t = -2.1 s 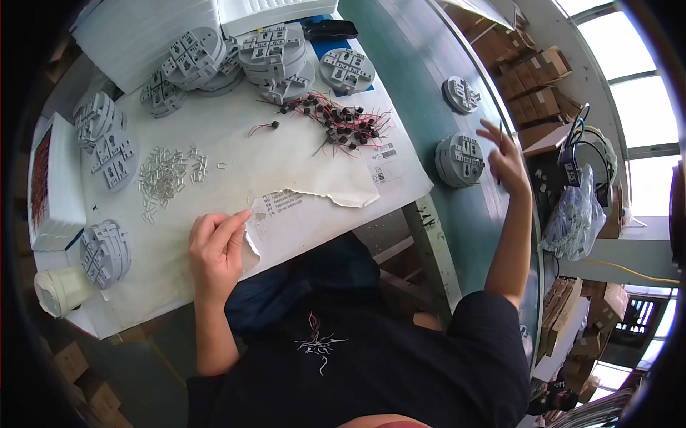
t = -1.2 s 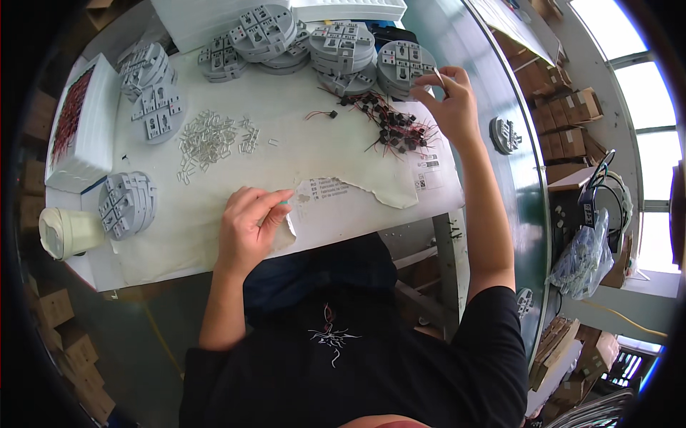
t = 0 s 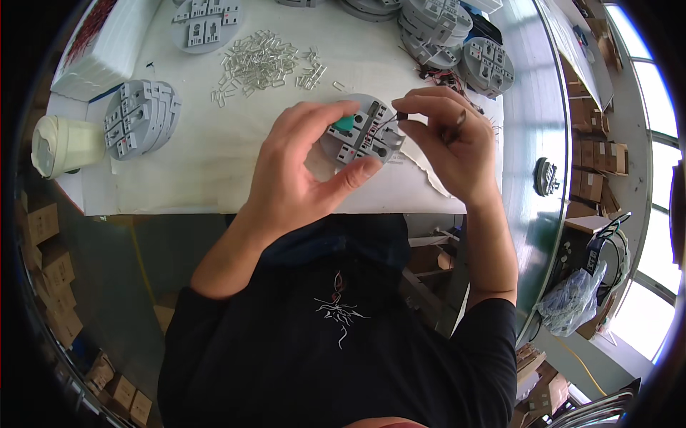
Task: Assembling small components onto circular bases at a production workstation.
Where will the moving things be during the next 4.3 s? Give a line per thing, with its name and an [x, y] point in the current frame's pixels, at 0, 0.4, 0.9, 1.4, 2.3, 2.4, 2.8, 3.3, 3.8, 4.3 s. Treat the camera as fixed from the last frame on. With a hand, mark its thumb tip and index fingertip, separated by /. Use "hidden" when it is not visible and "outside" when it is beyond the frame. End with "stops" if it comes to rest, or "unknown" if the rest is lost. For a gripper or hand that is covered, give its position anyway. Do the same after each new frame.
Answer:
gray round base: [361, 133] [363, 128] [363, 128] [363, 128] [360, 152] stops
metal tweezers: [456, 125] [453, 163] [443, 154] [445, 151] [412, 146] [414, 148] [448, 162] [340, 57] [415, 87] [393, 104]
small green block: [344, 123] [352, 152] [339, 146] [346, 138] [350, 125] [350, 124] [350, 127] [334, 145] [345, 138] [346, 140]
black component with wire leads: [401, 116] [387, 152] [386, 154] [382, 150] [380, 162] [381, 160] [382, 164] stops
U-shaped metal clip: [339, 86] [339, 86] [339, 86] [339, 86] [339, 86] [339, 86] [339, 86] [335, 89] [379, 112] [368, 123]
left hand: [369, 159]/[354, 109] [375, 163]/[377, 157] [363, 146]/[356, 143] [371, 152]/[365, 154] [365, 156]/[359, 111] [363, 157]/[359, 111] [362, 159]/[359, 114] [341, 153]/[338, 126] [346, 151]/[347, 128] [347, 151]/[353, 128]
right hand: [405, 126]/[401, 110] [387, 165]/[386, 144] [388, 170]/[387, 150] [384, 161]/[385, 141] [390, 167]/[390, 149] [389, 168]/[393, 147] [446, 142]/[412, 174] [339, 71]/[349, 70] [382, 112]/[387, 109] [371, 128]/[382, 125]

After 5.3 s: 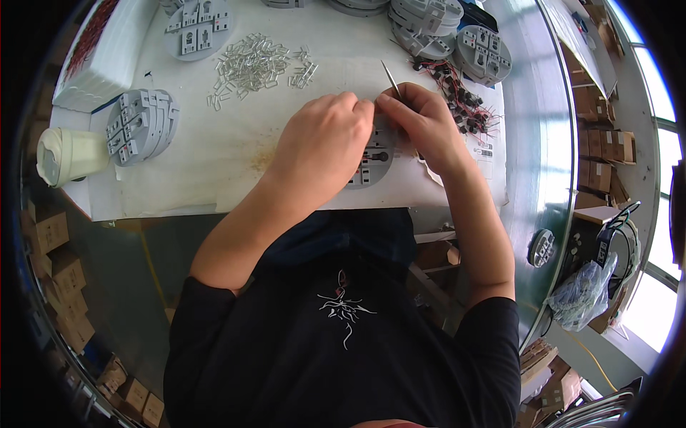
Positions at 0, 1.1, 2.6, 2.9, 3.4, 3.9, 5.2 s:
gray round base: [360, 150] [370, 144] [368, 142] [369, 147] [367, 145] [544, 102] [594, 189]
gray round base: hidden hidden hidden hidden hidden [477, 53] [353, 135]
metal tweezers: [393, 86] hidden hidden hidden [370, 147] hidden [419, 77]
small green block: hidden hidden hidden hidden hidden [311, 147] [334, 115]
left hand: [370, 132]/[363, 117] [352, 188]/[347, 112] [357, 189]/[352, 111] [358, 189]/[352, 113] [343, 183]/[346, 113] [309, 146]/[318, 133] [349, 173]/[361, 115]
right hand: [379, 95]/[378, 106] [383, 152]/[409, 164] [366, 155]/[396, 165] [368, 152]/[401, 164] [371, 164]/[399, 158] [537, 106]/[550, 100] [410, 102]/[414, 93]

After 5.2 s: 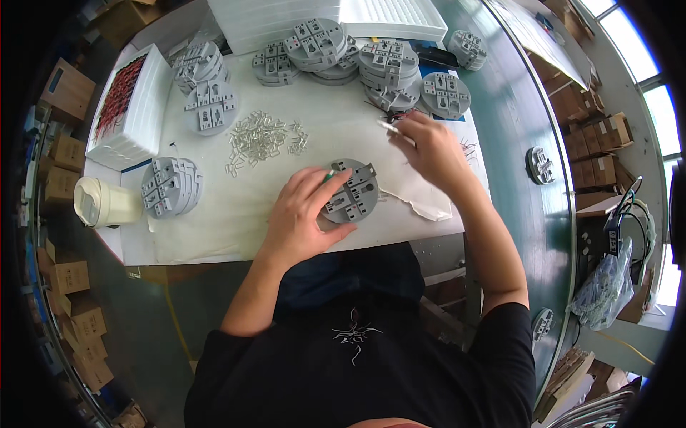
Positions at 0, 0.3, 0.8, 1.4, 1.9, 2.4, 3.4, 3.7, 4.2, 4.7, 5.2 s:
gray round base: [347, 190] [360, 204] [354, 198] [354, 198] [354, 198] [356, 197] [355, 197] [353, 198] [349, 198] [354, 197] [358, 197]
metal tweezers: [394, 131] [381, 130] [421, 137] [413, 179] [411, 188] [373, 203] [424, 179] [372, 146] [316, 115] [385, 128] [379, 141]
small green block: [328, 177] [343, 192] [322, 145] [334, 174] [343, 195] [338, 171] [342, 162] [335, 173] [332, 199] [347, 190] [347, 191]
black component with wire leads: hidden [390, 138] [382, 163] [377, 186] [377, 197] stops
U-shaped metal clip: hidden hidden hidden hidden hidden hidden hidden hidden [315, 128] [366, 148] [364, 157]
left hand: [348, 223]/[348, 173] [359, 238]/[361, 189] [355, 180]/[345, 152] [363, 192]/[361, 184] [357, 200]/[355, 204] [358, 205]/[356, 179] [368, 199]/[357, 159] [354, 197]/[347, 167] [341, 205]/[336, 184] [350, 198]/[351, 174] [351, 199]/[350, 176]
right hand: [391, 154]/[393, 146] [387, 145]/[391, 139] [384, 161]/[379, 155] [382, 190]/[375, 175] [379, 202]/[377, 187] [394, 205]/[388, 197] [402, 166]/[404, 199] [356, 133]/[354, 139] [321, 125]/[317, 117] [373, 148]/[374, 139] [371, 165]/[380, 166]

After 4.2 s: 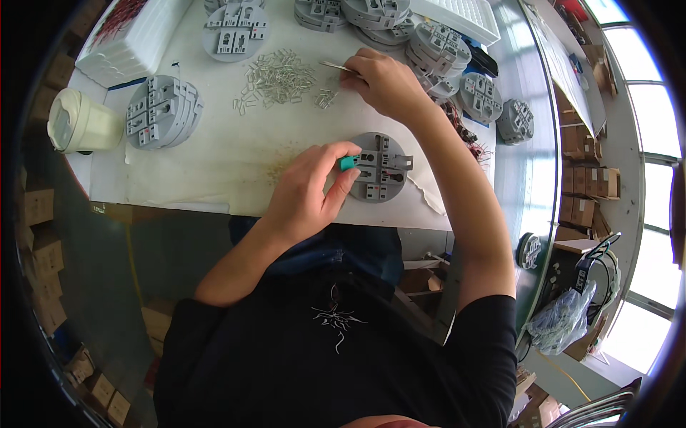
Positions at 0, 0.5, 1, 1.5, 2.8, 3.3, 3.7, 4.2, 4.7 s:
metal tweezers: [345, 70] [416, 106] [405, 116] [407, 123] [397, 119] [436, 109] [404, 136] [363, 172] [366, 177]
small green block: [347, 163] [365, 157] [364, 158] [363, 155] hidden hidden hidden hidden hidden
U-shaped metal clip: [342, 82] [395, 120] [389, 128] [388, 131] hidden [388, 129] stops
left hand: [355, 172]/[356, 148] [364, 167]/[375, 142] [364, 167]/[373, 143] [363, 167]/[370, 142] [370, 145]/[367, 138] [376, 169]/[379, 130] [375, 207]/[390, 143] [363, 209]/[361, 133] [369, 213]/[362, 135]
right hand: [347, 81]/[345, 72] [399, 121]/[401, 113] [391, 138]/[397, 142] [384, 143]/[395, 149] [384, 124]/[386, 144] [431, 110]/[410, 130] [454, 145]/[433, 174] [375, 175]/[402, 198] [373, 178]/[399, 202]

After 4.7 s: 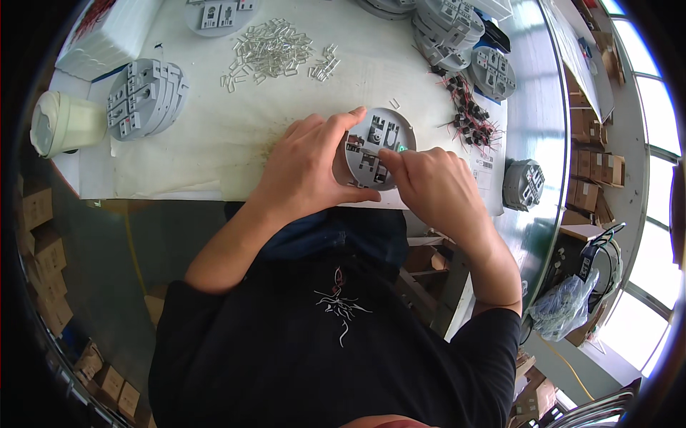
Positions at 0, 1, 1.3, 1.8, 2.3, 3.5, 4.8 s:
gray round base: [379, 148] [379, 147] [380, 151] [388, 145] [536, 117] [558, 199] [558, 199]
stack of gray round bases: [523, 184] [523, 184] [523, 184] [523, 184] [523, 184] [518, 74] [500, 69]
gray round base: hidden hidden hidden hidden hidden [505, 61] [354, 145]
metal tweezers: [370, 154] hidden hidden [398, 150] hidden hidden [399, 81]
small green block: hidden hidden hidden hidden [322, 135] hidden [343, 120]
left hand: [373, 193]/[365, 108] [370, 195]/[361, 114] [371, 195]/[359, 117] [345, 184]/[349, 114] [328, 137]/[330, 127] [350, 156]/[354, 141] [351, 186]/[352, 107]
right hand: [378, 155]/[406, 180] [369, 157]/[401, 176] [368, 157]/[399, 179] [386, 167]/[405, 173] [527, 115]/[543, 111] [489, 84]/[514, 57] [393, 106]/[398, 100]

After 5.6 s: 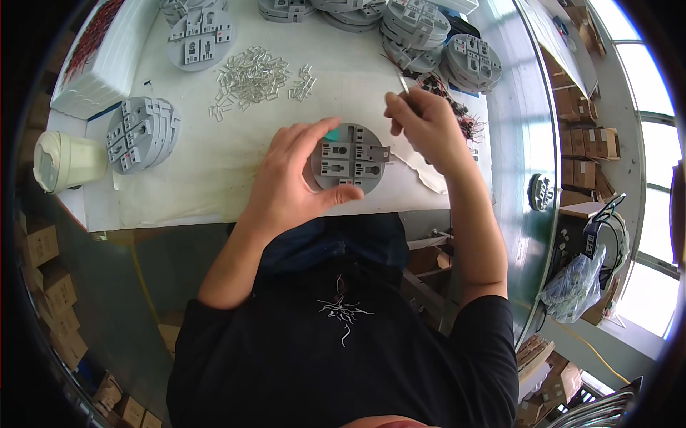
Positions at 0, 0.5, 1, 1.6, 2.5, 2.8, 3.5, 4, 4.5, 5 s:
metal tweezers: [407, 92] [476, 115] [453, 119] [446, 120] [439, 159] [420, 155] [391, 157] [394, 160] [358, 168] [423, 167]
small green block: [331, 135] [358, 130] stops
black component with wire leads: hidden hidden hidden [435, 131] [397, 162] [387, 163] [371, 170] [372, 170] [369, 173] hidden
left hand: [354, 181]/[340, 123] [358, 142]/[357, 126] [357, 145]/[361, 124] [354, 149]/[351, 117] [390, 164]/[386, 167] [362, 172]/[366, 160] [353, 165]/[349, 155] [354, 168]/[348, 157] [355, 170]/[351, 157] [357, 172]/[352, 149]
right hand: [382, 104]/[390, 117] [455, 104]/[449, 116] [449, 130]/[454, 128] [440, 135]/[441, 125] [394, 171]/[400, 155] [389, 176]/[390, 156] [380, 180]/[378, 164] [379, 178]/[381, 169] [379, 176]/[380, 171] [405, 144]/[394, 180]

